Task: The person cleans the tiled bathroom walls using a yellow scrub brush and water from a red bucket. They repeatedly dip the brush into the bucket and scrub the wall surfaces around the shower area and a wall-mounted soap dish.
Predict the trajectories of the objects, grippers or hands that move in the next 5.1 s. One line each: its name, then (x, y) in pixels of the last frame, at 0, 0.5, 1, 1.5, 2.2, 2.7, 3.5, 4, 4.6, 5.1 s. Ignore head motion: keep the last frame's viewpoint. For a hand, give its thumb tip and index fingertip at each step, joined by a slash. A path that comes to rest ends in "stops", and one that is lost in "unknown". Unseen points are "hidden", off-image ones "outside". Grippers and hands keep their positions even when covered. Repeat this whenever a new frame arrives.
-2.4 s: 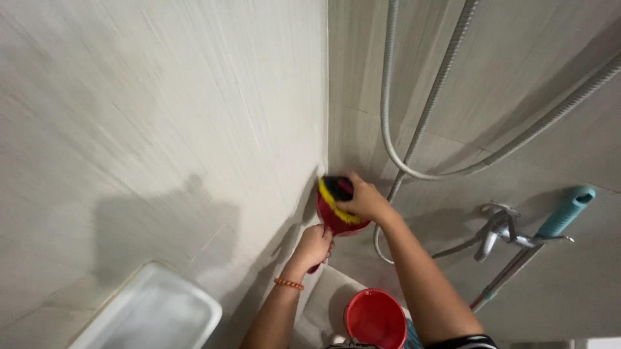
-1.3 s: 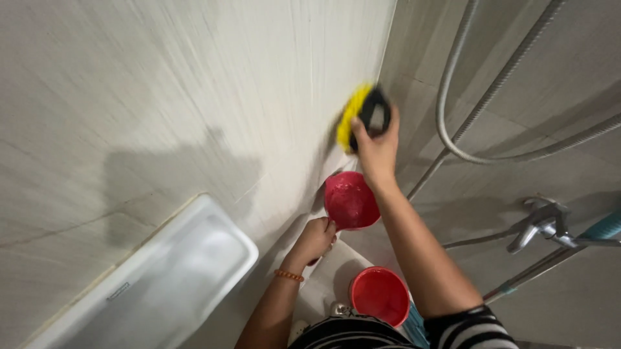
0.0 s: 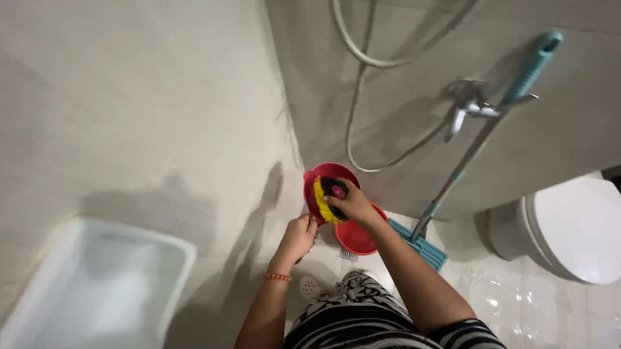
yellow and black scrub brush: (329, 198) (399, 216) (464, 228) (459, 230) (389, 249) (367, 243) (384, 176) (394, 132) (397, 138) (388, 148)
dark red water dipper with handle: (329, 189) (411, 207) (478, 224) (472, 227) (401, 252) (372, 253) (375, 175) (368, 165) stops
left hand: (315, 219)/(315, 229) (386, 231)/(378, 236) (448, 239)/(438, 250) (445, 244)/(435, 254) (377, 273)/(368, 286) (352, 274)/(347, 287) (361, 199)/(359, 210) (355, 187)/(353, 199) (349, 187)/(345, 200) (350, 185)/(347, 196)
right hand: (326, 199)/(337, 179) (396, 220)/(406, 195) (455, 229)/(469, 209) (453, 235)/(465, 210) (387, 258)/(405, 243) (376, 268)/(382, 254) (380, 193)/(391, 182) (400, 132)/(391, 130) (411, 135)/(401, 129) (405, 143)/(394, 138)

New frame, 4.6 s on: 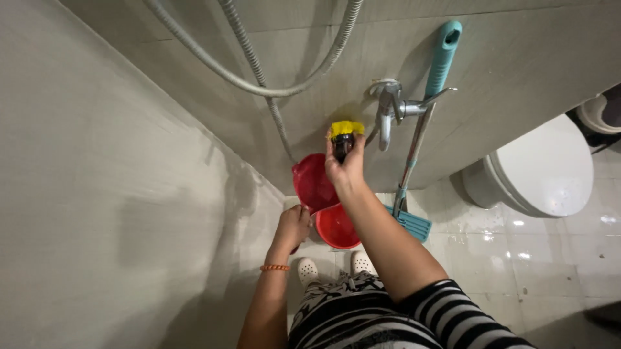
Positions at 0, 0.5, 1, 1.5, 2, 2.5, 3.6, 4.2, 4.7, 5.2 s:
yellow and black scrub brush: (344, 138) (341, 144) (335, 135) (329, 143) (338, 143) (395, 167) (383, 146) (390, 152) (347, 206) (327, 192)
dark red water dipper with handle: (316, 181) (317, 181) (315, 185) (311, 192) (319, 182) (343, 188) (347, 180) (347, 185) (339, 188) (322, 189)
left hand: (307, 206)/(308, 219) (307, 205)/(308, 215) (301, 209)/(303, 223) (297, 218)/(298, 230) (304, 208)/(306, 218) (324, 209)/(323, 222) (330, 204)/(330, 218) (328, 208)/(328, 221) (324, 215)/(322, 221) (311, 215)/(312, 222)
right hand: (357, 131)/(346, 126) (356, 136)/(345, 133) (346, 123)/(332, 124) (336, 133)/(321, 137) (354, 135)/(333, 138) (404, 158)/(383, 162) (393, 138)/(375, 140) (402, 144)/(380, 150) (338, 205)/(343, 187) (324, 189)/(329, 182)

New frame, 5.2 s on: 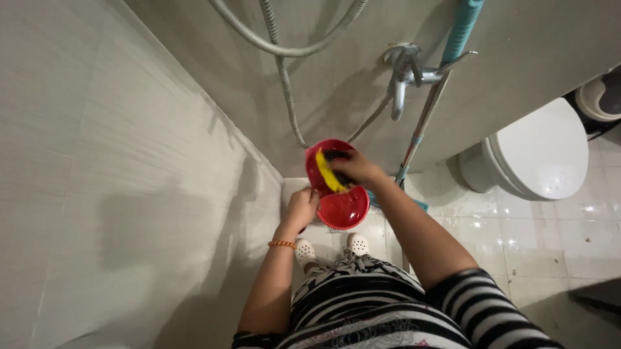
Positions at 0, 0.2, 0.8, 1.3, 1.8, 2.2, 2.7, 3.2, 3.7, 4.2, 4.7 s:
yellow and black scrub brush: (333, 169) (351, 125) (354, 120) (346, 130) (339, 129) (295, 174) (266, 146) (276, 120) (287, 124) (256, 123) (297, 189)
dark red water dipper with handle: (329, 165) (324, 163) (325, 168) (322, 169) (312, 164) (294, 163) (260, 174) (265, 174) (258, 173) (256, 179) (281, 184)
left hand: (317, 191)/(317, 198) (310, 188)/(310, 195) (307, 189)/(305, 196) (305, 191)/(305, 200) (297, 188)/(296, 197) (282, 194)/(285, 202) (257, 196)/(264, 207) (259, 198)/(264, 210) (253, 199)/(259, 211) (253, 202)/(258, 214) (278, 213)/(283, 222)
right hand: (331, 165)/(335, 159) (359, 119)/(339, 128) (362, 115)/(349, 115) (353, 122)/(340, 125) (352, 122)/(333, 130) (287, 172)/(302, 159) (268, 137)/(263, 149) (282, 113)/(270, 110) (293, 115)/(280, 113) (263, 116)/(253, 122) (295, 198)/(299, 171)

